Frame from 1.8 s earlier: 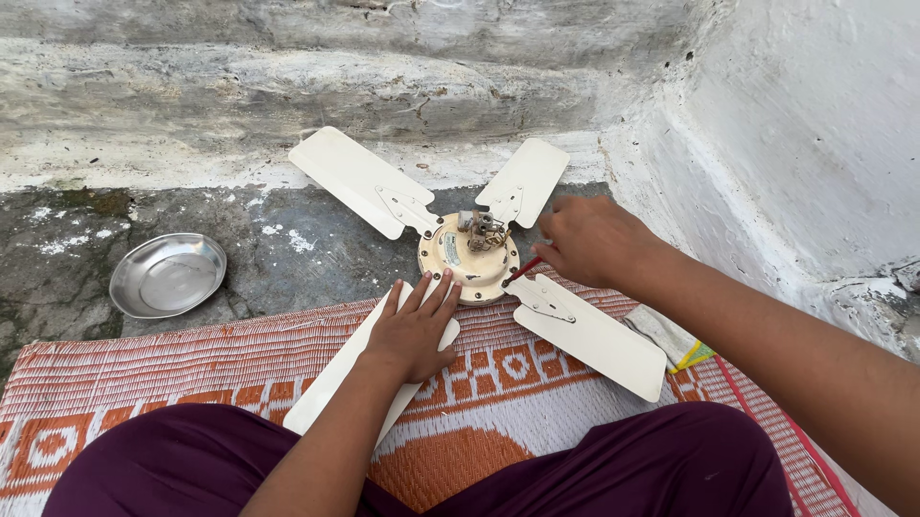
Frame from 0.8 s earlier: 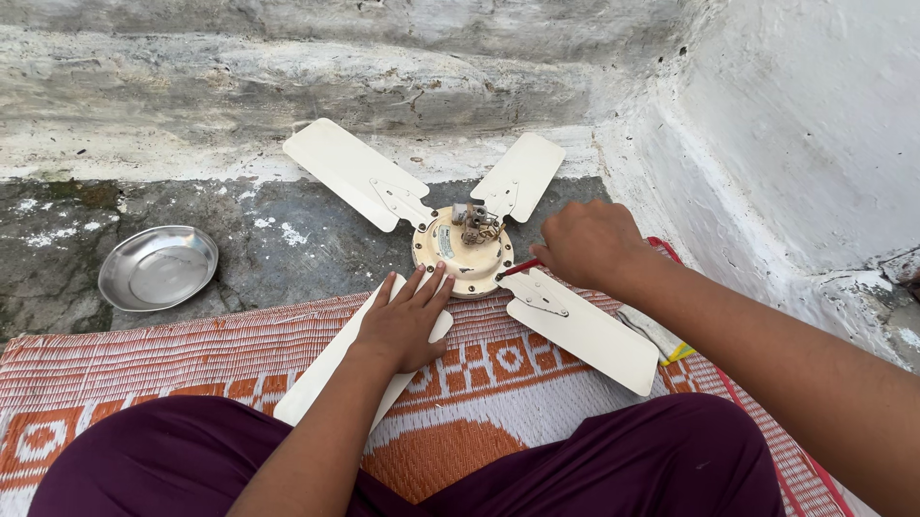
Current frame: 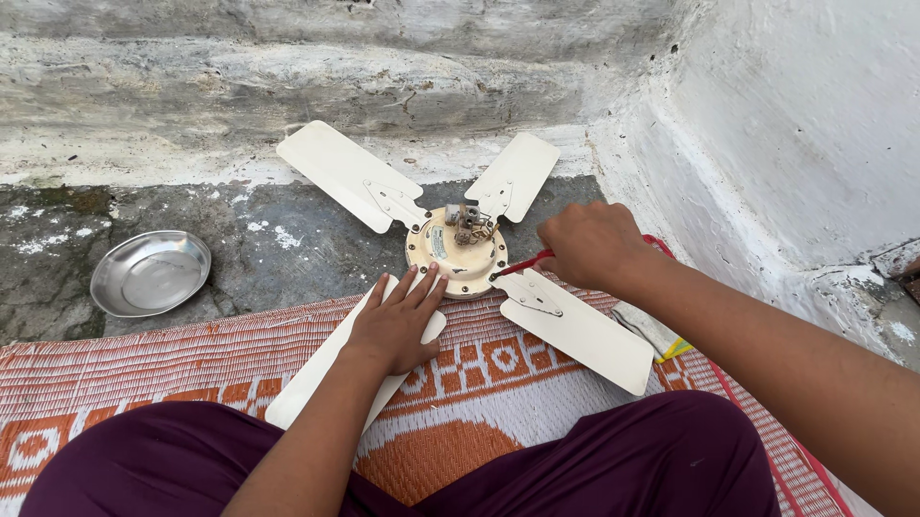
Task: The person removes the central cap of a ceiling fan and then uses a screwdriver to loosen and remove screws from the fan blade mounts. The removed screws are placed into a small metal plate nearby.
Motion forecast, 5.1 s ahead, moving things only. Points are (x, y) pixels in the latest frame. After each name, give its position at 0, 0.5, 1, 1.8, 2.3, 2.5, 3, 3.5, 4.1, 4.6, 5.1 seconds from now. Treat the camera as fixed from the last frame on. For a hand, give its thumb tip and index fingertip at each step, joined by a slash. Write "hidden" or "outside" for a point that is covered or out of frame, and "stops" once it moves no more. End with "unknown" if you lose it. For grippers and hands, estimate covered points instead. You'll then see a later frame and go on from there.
red screwdriver: (540, 257) (537, 260) (548, 264) (550, 276) (555, 295) (530, 332) (496, 378) (500, 384) stops
small metal screw: (493, 277) (492, 279) (490, 279) (490, 282) (490, 278) (490, 278) (490, 278) (490, 278) (493, 277) (401, 235) hidden
left hand: (437, 347)/(445, 277) (436, 348)/(444, 277) (434, 348)/(442, 277) (433, 349)/(441, 278) (423, 352)/(440, 282) (423, 356)/(439, 285) (425, 357)/(439, 292) (431, 334)/(448, 282) (444, 328)/(448, 277) (396, 247)/(397, 232) (260, 260)/(220, 248)
right hand: (542, 269)/(559, 251) (546, 270)/(553, 253) (562, 272)/(561, 260) (557, 287)/(558, 265) (555, 306)/(565, 280) (533, 343)/(542, 318) (498, 374)/(503, 362) (512, 286)/(510, 273) (497, 278)/(499, 266) (404, 244)/(402, 225) (382, 261)/(369, 234)

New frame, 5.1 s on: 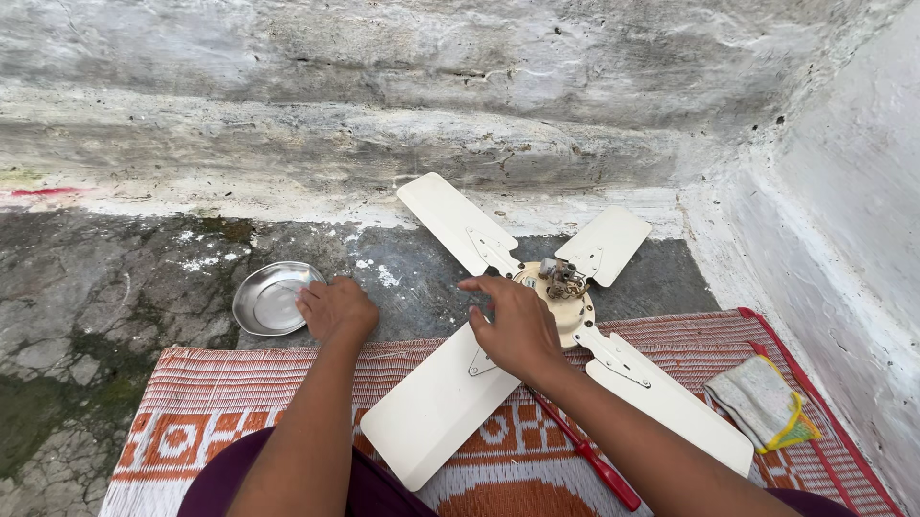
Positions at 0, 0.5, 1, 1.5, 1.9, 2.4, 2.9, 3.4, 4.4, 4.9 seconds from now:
red screwdriver: (584, 447) (584, 447) (584, 447) (584, 447) (584, 447) (584, 447) (584, 451) (656, 363) (647, 308) (645, 307)
small steel plate: (279, 299) (344, 294) (345, 293) (343, 284) stops
left hand: (360, 297)/(329, 284) (390, 283)/(376, 281) (366, 314)/(370, 300) (355, 319)/(360, 314) (385, 318)/(390, 313) (511, 378)/(522, 369) (514, 402)/(542, 379) (530, 373)/(531, 331) (501, 304)/(471, 263) (520, 370)/(520, 321)
right hand: (473, 312)/(463, 286) (487, 323)/(477, 306) (460, 320)/(446, 308) (463, 325)/(449, 311) (491, 323)/(476, 315) (570, 372)/(561, 362) (576, 490)/(598, 448) (653, 352)/(655, 358) (647, 323)/(644, 307) (651, 321)/(649, 303)

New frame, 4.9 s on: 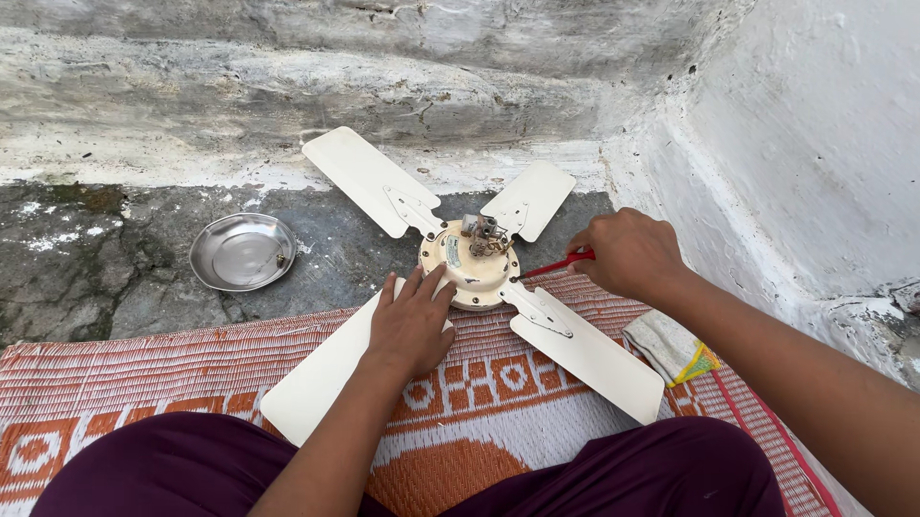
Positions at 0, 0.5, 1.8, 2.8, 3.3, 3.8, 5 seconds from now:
red screwdriver: (569, 260) (566, 258) (549, 257) (548, 254) (558, 260) (561, 256) (550, 259)
left hand: (451, 333)/(449, 283) (449, 336)/(450, 283) (449, 341)/(452, 285) (441, 330)/(448, 282) (441, 330)/(448, 282) (440, 332)/(448, 282) (431, 332)/(446, 281)
right hand: (575, 274)/(573, 257) (572, 272)/(569, 253) (574, 247)/(567, 249) (554, 257)/(565, 247) (557, 257)/(593, 251) (570, 260)/(574, 251) (570, 238)/(555, 237)

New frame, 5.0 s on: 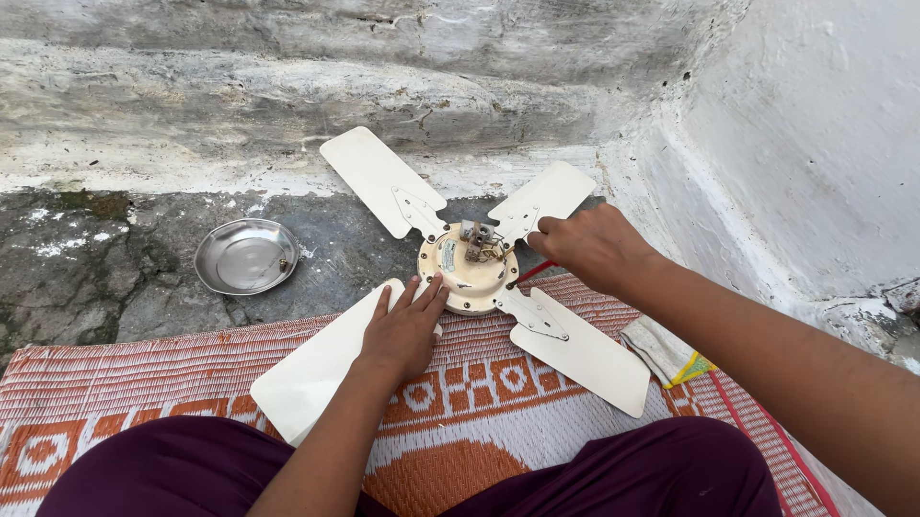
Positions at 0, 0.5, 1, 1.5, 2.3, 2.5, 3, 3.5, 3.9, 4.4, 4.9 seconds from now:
red screwdriver: (545, 266) (556, 263) (550, 267) (544, 271) (553, 264) (556, 260) (565, 266) (560, 253) (561, 255) (554, 265) (563, 263)
left hand: (429, 338)/(444, 288) (432, 337)/(443, 287) (431, 337)/(443, 288) (442, 340)/(445, 288) (436, 343)/(444, 289) (436, 345)/(445, 289) (437, 342)/(444, 289) (438, 342)/(443, 288) (440, 359)/(450, 284) (417, 338)/(448, 281) (417, 333)/(449, 281)
right hand: (566, 245)/(550, 244) (565, 265)/(572, 255) (566, 267)/(574, 265) (551, 279)/(573, 275) (552, 254)/(576, 260) (560, 267)/(571, 258) (562, 253)/(580, 258) (566, 269)/(574, 248) (569, 272)/(570, 253) (557, 264)/(581, 262) (562, 280)/(571, 259)

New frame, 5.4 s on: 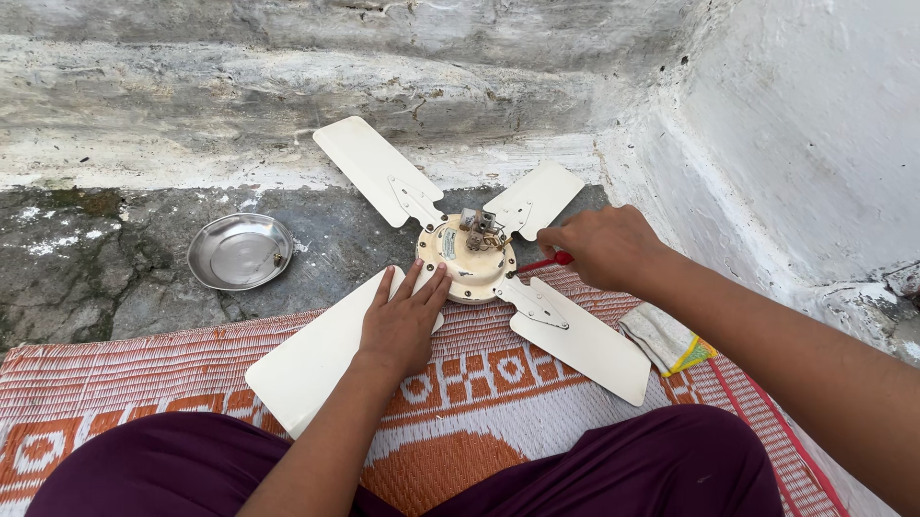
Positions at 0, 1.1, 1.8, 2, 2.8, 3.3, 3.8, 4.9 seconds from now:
right hand: (569, 263)/(556, 250) (562, 263)/(568, 250) (562, 256)/(567, 244) (556, 260)/(558, 242) (556, 239)/(581, 245) (572, 263)/(572, 241) (579, 266)/(581, 247) (563, 268)/(590, 260)

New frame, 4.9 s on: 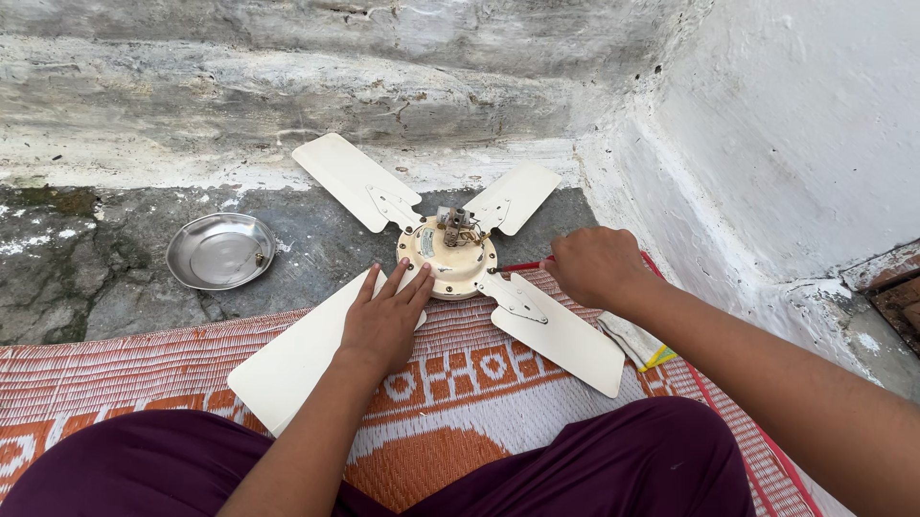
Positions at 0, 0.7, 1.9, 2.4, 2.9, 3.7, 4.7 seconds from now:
right hand: (544, 268)/(570, 260) (548, 278)/(577, 274) (558, 281)/(562, 262) (557, 279)/(562, 260) (545, 278)/(558, 266) (555, 262)/(536, 253) (541, 279)/(572, 275)

